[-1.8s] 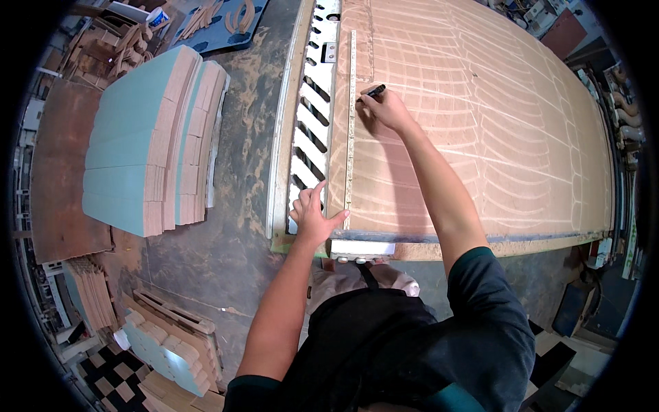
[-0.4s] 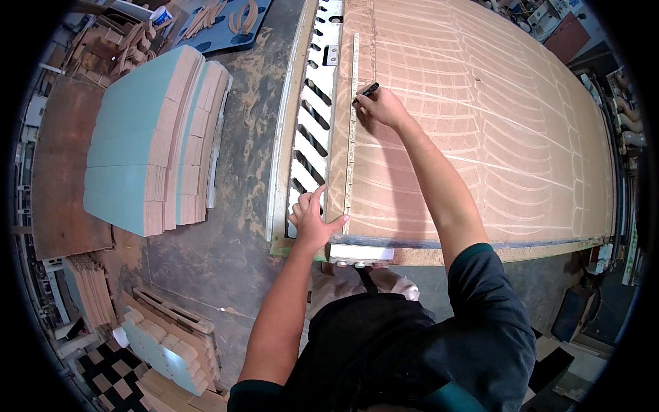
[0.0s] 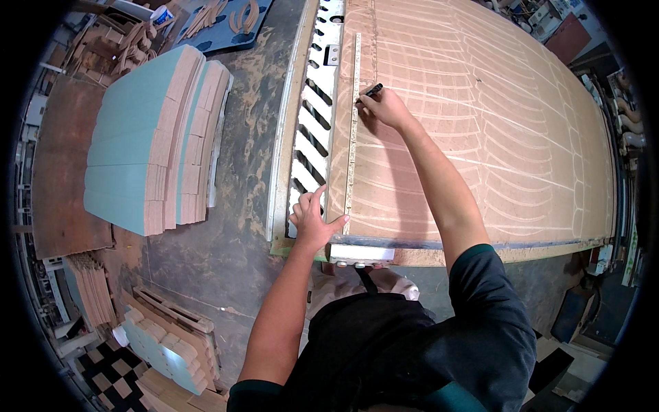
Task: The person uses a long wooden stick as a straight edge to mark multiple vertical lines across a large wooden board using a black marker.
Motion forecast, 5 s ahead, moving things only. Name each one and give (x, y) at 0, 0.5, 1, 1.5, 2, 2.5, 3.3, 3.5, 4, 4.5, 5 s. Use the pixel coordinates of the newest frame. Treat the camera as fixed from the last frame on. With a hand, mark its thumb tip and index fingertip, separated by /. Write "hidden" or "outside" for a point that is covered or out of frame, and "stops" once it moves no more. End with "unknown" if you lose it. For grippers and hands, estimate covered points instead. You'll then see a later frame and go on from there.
black marker: (371, 93) (372, 93) (371, 89) (400, 78) (370, 76) (368, 78) (370, 80) (378, 80) (381, 74) (379, 59) (370, 57)
right hand: (360, 98)/(362, 100) (364, 96)/(365, 99) (362, 87)/(360, 88) (388, 75)/(386, 78) (360, 80)/(362, 83) (358, 80)/(362, 86) (362, 82)/(364, 88) (369, 82)/(371, 88) (372, 75)/(372, 77) (369, 57)/(367, 59) (363, 55)/(358, 54)

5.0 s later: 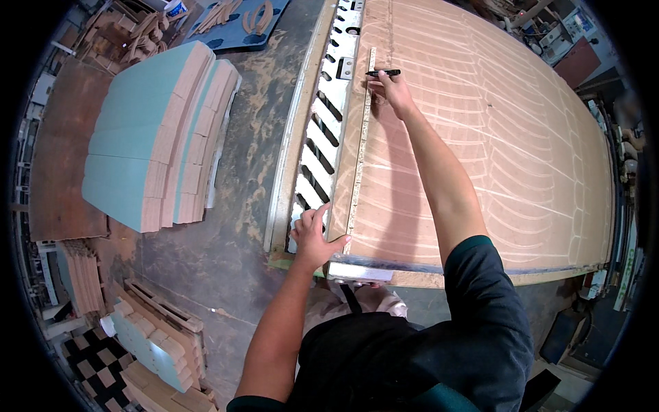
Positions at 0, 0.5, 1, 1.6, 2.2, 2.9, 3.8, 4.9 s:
black marker: (384, 73) (380, 77) (379, 78) (388, 81) (385, 68) (383, 65) (393, 63) (384, 54)
right hand: (378, 70)/(372, 69) (373, 76)/(375, 85) (373, 77)/(376, 89) (381, 81)/(382, 90) (379, 66)/(379, 72) (374, 65)/(377, 71) (386, 62)/(385, 64) (377, 54)/(377, 57)

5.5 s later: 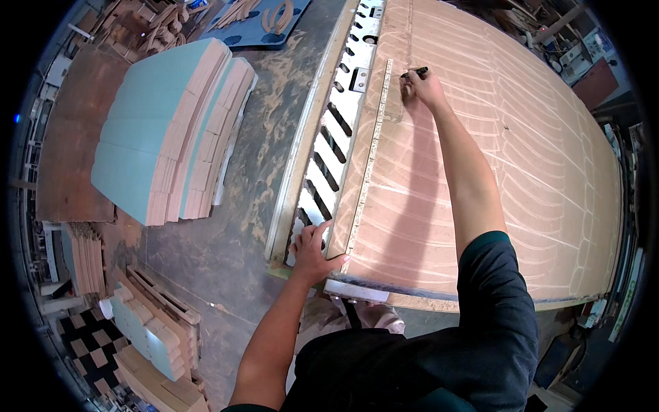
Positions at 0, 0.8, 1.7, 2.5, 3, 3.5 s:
black marker: (416, 72) (414, 53) (412, 53) (408, 54) (425, 61) (475, 229)
right hand: (411, 71)/(412, 76) (405, 51)/(406, 57) (402, 50)/(403, 58) (402, 52)/(403, 59) (422, 58)/(418, 58) (472, 228)/(474, 216)

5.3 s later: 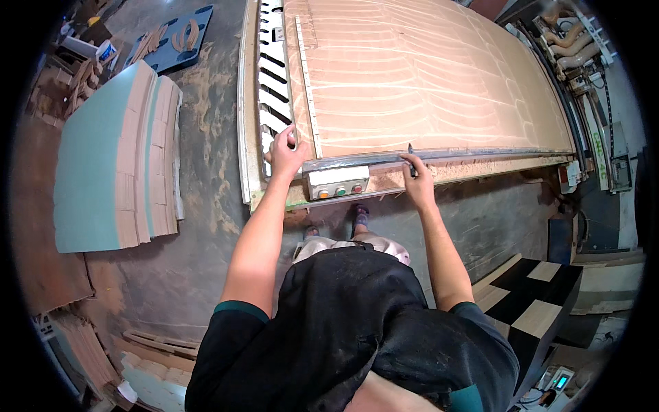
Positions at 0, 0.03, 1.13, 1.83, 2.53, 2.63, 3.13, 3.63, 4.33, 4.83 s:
long wooden measuring stick: (307, 81) (307, 81) (345, 84) (393, 94) (400, 91) (402, 91) (397, 90) (393, 87) (391, 87) (388, 88)
black marker: (413, 161) (418, 161) (465, 164) (455, 158) (449, 146) stops
left hand: (304, 144)/(292, 127) (303, 142)/(293, 128) (361, 153)/(344, 145) (414, 172)/(411, 183) (413, 167)/(395, 173) (418, 170)/(396, 167) (408, 162)/(394, 146) (404, 157)/(392, 141) (404, 157)/(390, 141) (399, 165)/(388, 147)
right hand: (404, 166)/(404, 155) (409, 165)/(408, 155) (461, 164)/(459, 159) (451, 161)/(449, 154) (446, 151)/(444, 144) stops

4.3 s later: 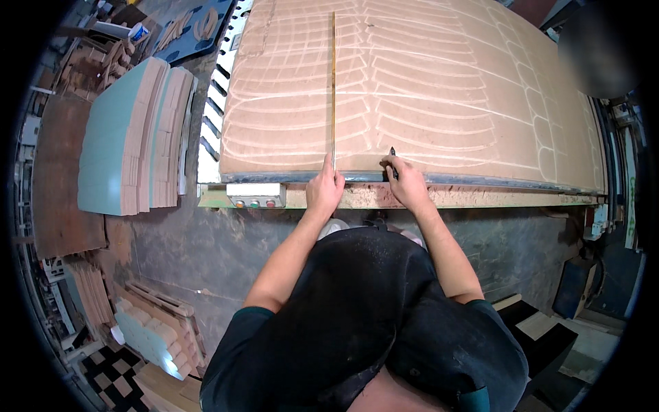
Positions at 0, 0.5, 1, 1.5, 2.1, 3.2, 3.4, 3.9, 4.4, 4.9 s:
black marker: (394, 163) (394, 163) (395, 162) (393, 162) (394, 162) (345, 108) (349, 96) (352, 99) (357, 98) (358, 98)
left hand: (338, 173)/(325, 153) (330, 181)/(322, 160) (335, 177)/(323, 157) (335, 187)/(328, 162) (330, 174)/(336, 157) (335, 175)/(330, 147) (333, 176)/(325, 151) (334, 174)/(330, 156) (341, 174)/(336, 156) (341, 173)/(338, 154)
right hand: (388, 168)/(385, 161) (387, 168)/(386, 161) (388, 167)/(387, 160) (387, 170)/(385, 162) (387, 169)/(386, 162) (334, 131)/(336, 119) (327, 120)/(336, 104) (334, 122)/(338, 106) (339, 121)/(344, 106) (338, 119)/(345, 105)

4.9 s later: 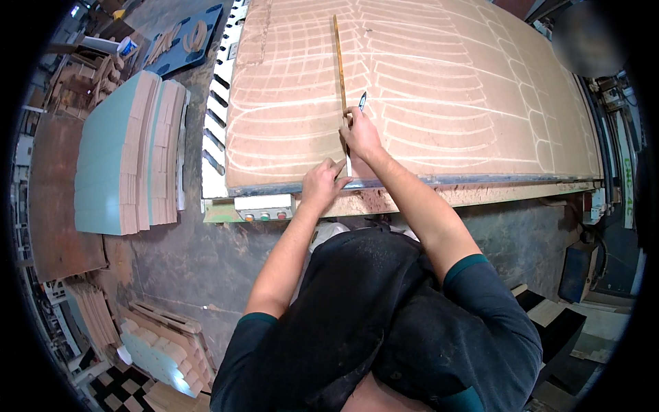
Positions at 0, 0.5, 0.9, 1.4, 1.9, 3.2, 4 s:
black marker: (361, 104) (362, 113) (362, 114) (387, 141) (365, 131) stops
left hand: (350, 180)/(346, 161) (349, 180)/(343, 161) (348, 181)/(342, 160) (341, 220)/(338, 214) (342, 209)/(346, 207) stops
right hand: (343, 126)/(349, 112) (346, 142)/(348, 120) (346, 143)/(347, 121) (369, 160)/(371, 140) (347, 156)/(353, 136) stops

